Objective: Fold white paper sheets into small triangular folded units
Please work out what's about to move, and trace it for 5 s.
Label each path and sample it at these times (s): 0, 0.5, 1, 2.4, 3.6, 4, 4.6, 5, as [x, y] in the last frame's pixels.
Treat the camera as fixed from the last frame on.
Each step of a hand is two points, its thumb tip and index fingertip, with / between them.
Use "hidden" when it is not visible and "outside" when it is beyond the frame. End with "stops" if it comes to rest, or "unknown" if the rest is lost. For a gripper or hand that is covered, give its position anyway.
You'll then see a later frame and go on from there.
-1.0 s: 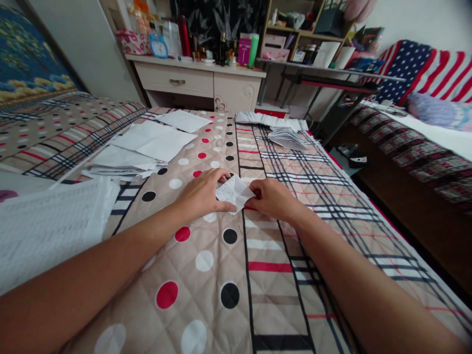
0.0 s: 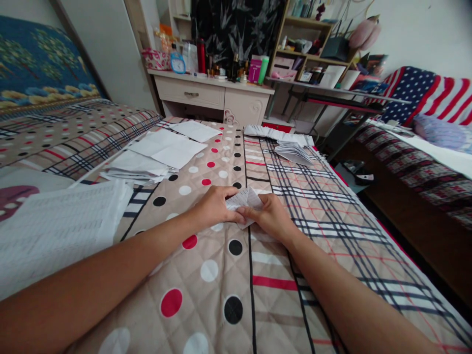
small folded white paper: [245, 205] [250, 201] [250, 207] [246, 206] [246, 207] [245, 204] [252, 200] [245, 191]
left hand: [247, 222]/[240, 206] [248, 208]/[242, 204] [247, 205]/[231, 216] [239, 184]/[232, 206] unknown
right hand: [238, 209]/[246, 215] [244, 204]/[243, 203] [243, 206]/[243, 205] [243, 199]/[241, 206] [241, 200]/[243, 208] [240, 202]/[241, 206] [247, 195]/[245, 200] [246, 192]/[246, 200]

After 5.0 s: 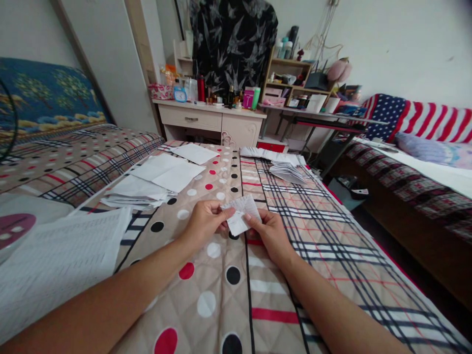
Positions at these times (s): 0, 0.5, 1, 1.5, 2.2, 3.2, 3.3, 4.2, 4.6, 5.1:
small folded white paper: [241, 213] [232, 212] [237, 226] [238, 228] [236, 230] [237, 239] [237, 238] [235, 234] [235, 234] [233, 243]
left hand: [237, 208]/[232, 216] [224, 194]/[219, 211] [252, 229]/[245, 243] [238, 223]/[232, 222] [232, 226]/[232, 221] [224, 231]/[229, 237] [223, 231]/[229, 237] [230, 221]/[232, 225] [233, 230]/[234, 224] [228, 238]/[230, 241]
right hand: [243, 216]/[242, 222] [251, 209]/[243, 226] [239, 233]/[235, 230] [243, 228]/[246, 231] [244, 228]/[244, 227] [254, 241]/[242, 241] [254, 242]/[240, 238] [242, 229]/[242, 231] [243, 230]/[242, 229] [252, 242]/[240, 248]

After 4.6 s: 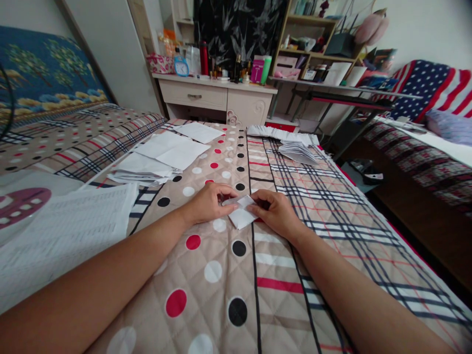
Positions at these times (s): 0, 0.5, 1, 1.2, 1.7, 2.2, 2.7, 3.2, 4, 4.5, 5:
left hand: [239, 207]/[241, 202] [234, 214]/[236, 217] [236, 204]/[237, 197] [235, 204]/[238, 192] [237, 226]/[239, 216] [238, 211]/[236, 199] [229, 206]/[236, 211] [227, 210]/[236, 218] [223, 204]/[231, 213] [218, 205]/[230, 212] [233, 216]/[227, 211]
right hand: [250, 208]/[248, 207] [259, 219]/[246, 224] [246, 223]/[245, 193] [244, 226]/[240, 213] [246, 218]/[240, 212] [245, 219]/[241, 212] [250, 212]/[247, 213] [257, 214]/[246, 221] [252, 211]/[241, 220] [248, 214]/[245, 222] [241, 220]/[242, 216]

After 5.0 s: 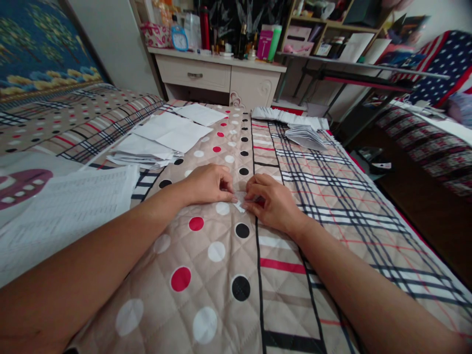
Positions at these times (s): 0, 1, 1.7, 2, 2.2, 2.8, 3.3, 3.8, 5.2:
small folded white paper: [240, 201] [247, 180] [250, 190] [252, 189] [245, 183] [242, 168] [245, 172] [240, 193] [241, 193]
left hand: [236, 200]/[230, 196] [245, 186]/[231, 185] [246, 194]/[232, 189] [244, 186]/[237, 186] [238, 169]/[233, 172] [249, 179]/[245, 170] [249, 184]/[241, 197] [243, 167]/[234, 192] [251, 180]/[240, 191]
right hand: [244, 204]/[246, 200] [257, 178]/[257, 181] [259, 180]/[263, 194] [266, 175]/[270, 195] [261, 176]/[263, 196] [260, 172]/[253, 185] [250, 179]/[258, 197] [244, 190]/[261, 206] [249, 181]/[261, 198]

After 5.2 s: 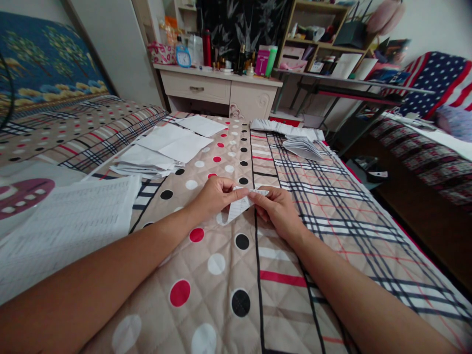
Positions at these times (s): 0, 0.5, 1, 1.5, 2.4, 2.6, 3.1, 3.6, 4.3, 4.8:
small folded white paper: [240, 204] [253, 206] [251, 194] [251, 191] [257, 200] [258, 202] [253, 194] [245, 189] [248, 203] [246, 185]
left hand: [250, 190]/[240, 201] [254, 196]/[242, 210] [249, 186]/[241, 201] [248, 183]/[245, 198] [249, 203]/[261, 181] [255, 213]/[261, 199] [255, 210]/[245, 204] [252, 203]/[247, 177] [250, 193]/[245, 190] [241, 177]/[234, 178]
right hand: [248, 192]/[260, 208] [272, 176]/[269, 209] [260, 185]/[255, 199] [258, 190]/[250, 192] [254, 196]/[252, 198] [255, 199]/[253, 200] [252, 194]/[252, 204] [247, 193]/[253, 207] [248, 194]/[257, 207] [255, 190]/[249, 191]

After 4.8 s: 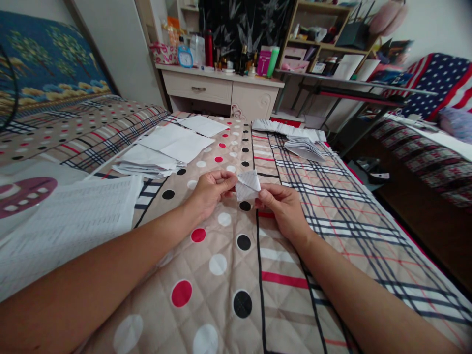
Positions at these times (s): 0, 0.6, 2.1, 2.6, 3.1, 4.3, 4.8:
small folded white paper: [248, 186] [250, 191] [248, 207] [238, 204] [249, 195] [246, 189] [247, 195]
left hand: [243, 178]/[236, 178] [248, 187]/[241, 187] [246, 189]/[236, 204] [245, 183]/[239, 199] [260, 196]/[250, 193] [250, 191]/[249, 183] [246, 198]/[253, 191]
right hand: [257, 190]/[251, 192] [256, 193]/[262, 207] [253, 192]/[256, 211] [243, 210]/[240, 198] [252, 192]/[252, 197] [256, 190]/[255, 196] [251, 198]/[250, 195]

